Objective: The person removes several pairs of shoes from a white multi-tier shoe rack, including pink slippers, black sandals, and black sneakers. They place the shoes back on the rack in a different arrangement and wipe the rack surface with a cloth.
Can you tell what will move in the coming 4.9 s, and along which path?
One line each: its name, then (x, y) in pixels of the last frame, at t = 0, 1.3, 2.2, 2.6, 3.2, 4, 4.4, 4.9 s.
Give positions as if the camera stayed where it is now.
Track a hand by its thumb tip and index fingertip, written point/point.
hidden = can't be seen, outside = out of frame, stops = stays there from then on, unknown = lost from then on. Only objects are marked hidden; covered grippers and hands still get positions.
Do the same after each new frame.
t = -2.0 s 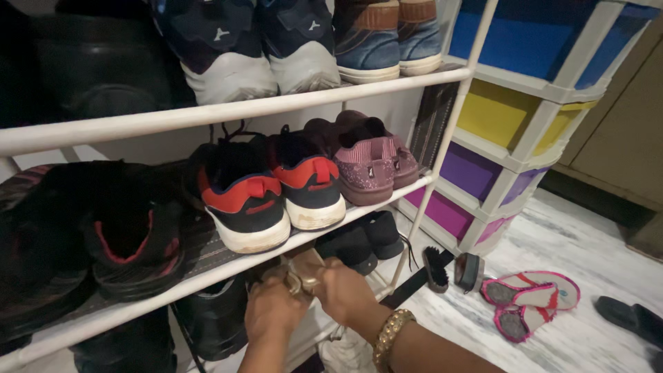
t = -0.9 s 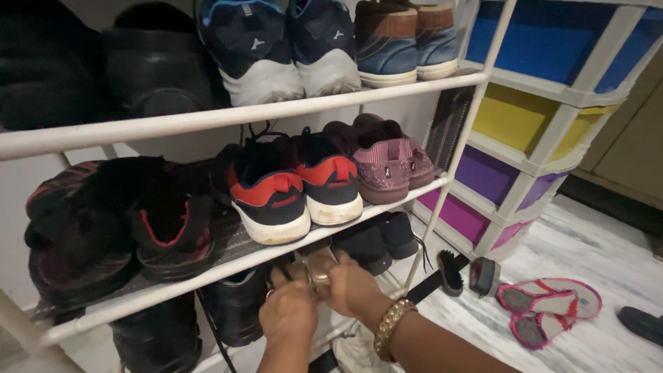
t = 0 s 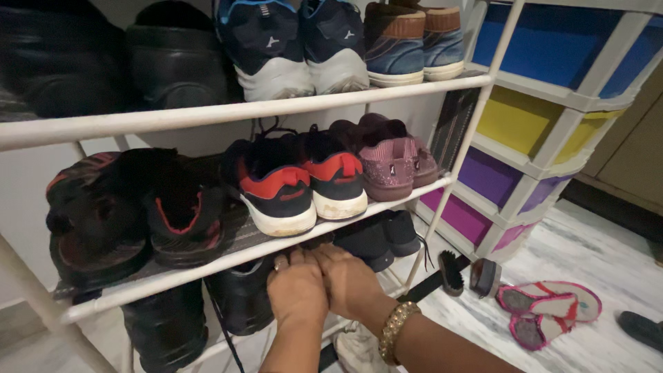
gold heeled sandal: (284, 259) (284, 277) stops
gold heeled sandal: (314, 247) hidden (312, 262) stops
left hand: (310, 272)/(305, 259) (374, 283)/(350, 252) (512, 288)/(460, 251) (606, 307)/(552, 275) (599, 321)/(560, 274) (575, 332)/(537, 290) (553, 330)/(517, 291) (556, 327)/(524, 293)
right hand: (318, 286)/(312, 251) (380, 293)/(372, 253) (520, 303)/(492, 262) (553, 293)/(525, 234) (556, 283)/(561, 250) (542, 316)/(572, 282) (534, 324)/(550, 289) (536, 322)/(548, 306)

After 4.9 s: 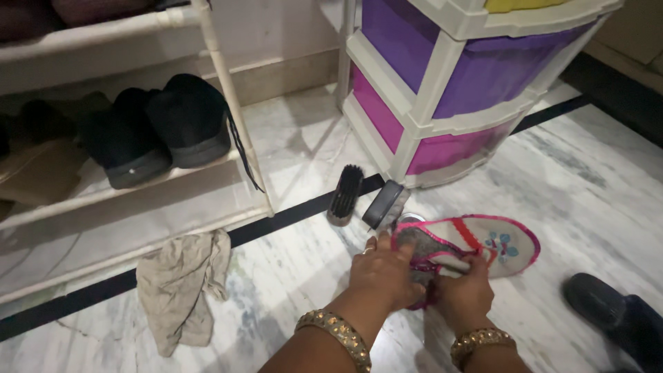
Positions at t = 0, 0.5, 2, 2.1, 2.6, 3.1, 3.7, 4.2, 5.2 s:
pink-trimmed white slipper: (468, 245) (473, 220) outside outside hidden hidden hidden hidden hidden
pink-trimmed white slipper: (435, 278) (425, 250) (328, 183) (420, 159) (141, 211) outside (14, 150) hidden hidden
left hand: (424, 295)/(409, 238) (396, 275)/(376, 240) outside outside (70, 217)/(74, 104) outside (7, 104)/(107, 79) outside/(44, 54) (4, 89)/(76, 24)
right hand: (437, 276)/(467, 260) (444, 219)/(454, 221) (339, 187)/(343, 163) (405, 144)/(415, 125) (146, 214)/(87, 129) outside (15, 182)/outside unknown

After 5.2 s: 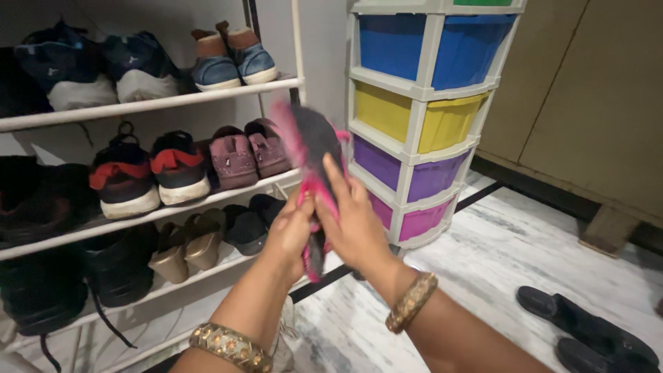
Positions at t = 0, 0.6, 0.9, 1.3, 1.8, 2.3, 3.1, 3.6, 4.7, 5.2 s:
pink-trimmed white slipper: (309, 207) (276, 162) (297, 167) (292, 165) (230, 169) (208, 166) (287, 154) (282, 146) (254, 167) (257, 159)
pink-trimmed white slipper: (313, 166) (383, 163) (333, 170) (323, 173) (353, 173) (370, 165) (309, 163) (312, 152) (321, 146) (293, 156)
left hand: (310, 197)/(315, 180) (295, 182)/(280, 160) (295, 184)/(287, 164) (300, 181)/(279, 161) (272, 184)/(243, 169) (252, 189)/(217, 174) (299, 178)/(286, 151) (281, 166)/(264, 142) (245, 162)/(247, 145) (256, 161)/(269, 146)
right hand: (321, 196)/(336, 151) (355, 179)/(375, 164) (337, 186)/(346, 165) (326, 189)/(332, 170) (332, 182)/(348, 164) (353, 171)/(379, 151) (307, 187)/(305, 160) (317, 173)/(326, 144) (341, 146)/(326, 126) (313, 163)/(300, 146)

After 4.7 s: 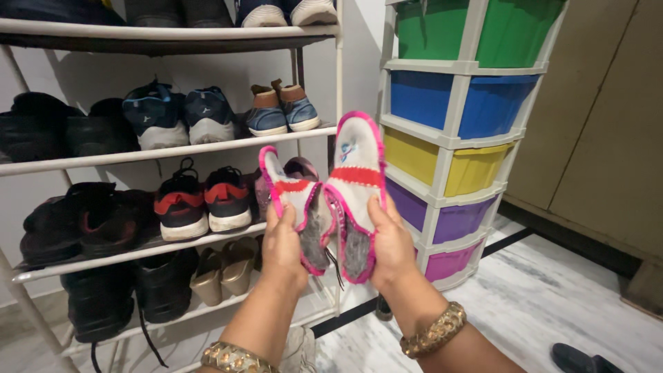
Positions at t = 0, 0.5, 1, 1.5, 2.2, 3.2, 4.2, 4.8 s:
pink-trimmed white slipper: (295, 209) (298, 203) (306, 232) (283, 222) (281, 237) (294, 242) (294, 239) (306, 248)
pink-trimmed white slipper: (356, 195) (331, 202) (321, 196) (308, 200) (309, 224) (346, 182) (308, 224) (318, 234)
left hand: (288, 205)/(289, 190) (299, 205)/(309, 192) (300, 199)/(310, 191) (274, 198)/(292, 193) (279, 215)/(291, 207) (282, 218)/(277, 184) (304, 212)/(295, 201) (319, 217)/(303, 194)
right hand: (374, 195)/(361, 177) (349, 209)/(337, 194) (345, 214)/(355, 200) (337, 215)/(335, 202) (323, 221)/(320, 208) (368, 189)/(357, 172) (322, 219)/(320, 208) (330, 217)/(335, 195)

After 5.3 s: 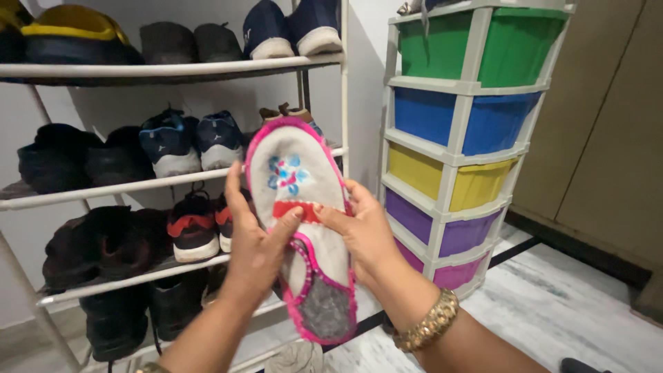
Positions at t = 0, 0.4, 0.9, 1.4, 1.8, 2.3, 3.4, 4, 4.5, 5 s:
pink-trimmed white slipper: (294, 240) (230, 202) (120, 177) (59, 144) (52, 106) (43, 64) outside outside outside (143, 17)
pink-trimmed white slipper: (304, 227) (241, 187) (133, 156) (68, 112) (57, 70) (47, 34) outside outside outside (142, 4)
left hand: (298, 214)/(242, 164) (231, 180)/(239, 148) (126, 148)/(134, 111) (61, 93)/(68, 55) (47, 51)/(57, 28) (23, 4)/outside (100, 54)/(56, 16) (91, 47)/(48, 21) (67, 20)/outside (109, 42)/outside
right hand: (316, 210)/(323, 182) (261, 156)/(265, 138) (155, 147)/(207, 94) (112, 114)/(117, 79) (105, 97)/(104, 44) (74, 75)/(46, 31) outside (72, 4)/outside (101, 12)/outside (177, 18)/outside

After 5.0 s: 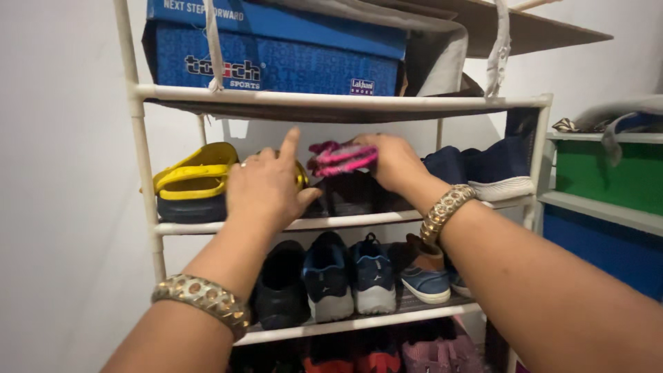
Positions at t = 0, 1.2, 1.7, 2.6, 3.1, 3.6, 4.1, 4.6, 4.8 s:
left hand: (320, 195)/(293, 128) (350, 188)/(327, 159) (353, 193)/(330, 164) (328, 284)/(315, 236) outside/(323, 325) outside/(336, 363) outside outside outside
right hand: (366, 162)/(352, 142) (372, 181)/(352, 164) (363, 195)/(350, 164) (344, 279)/(336, 233) (335, 353)/(324, 298) outside/(328, 339) outside/(368, 357) outside outside

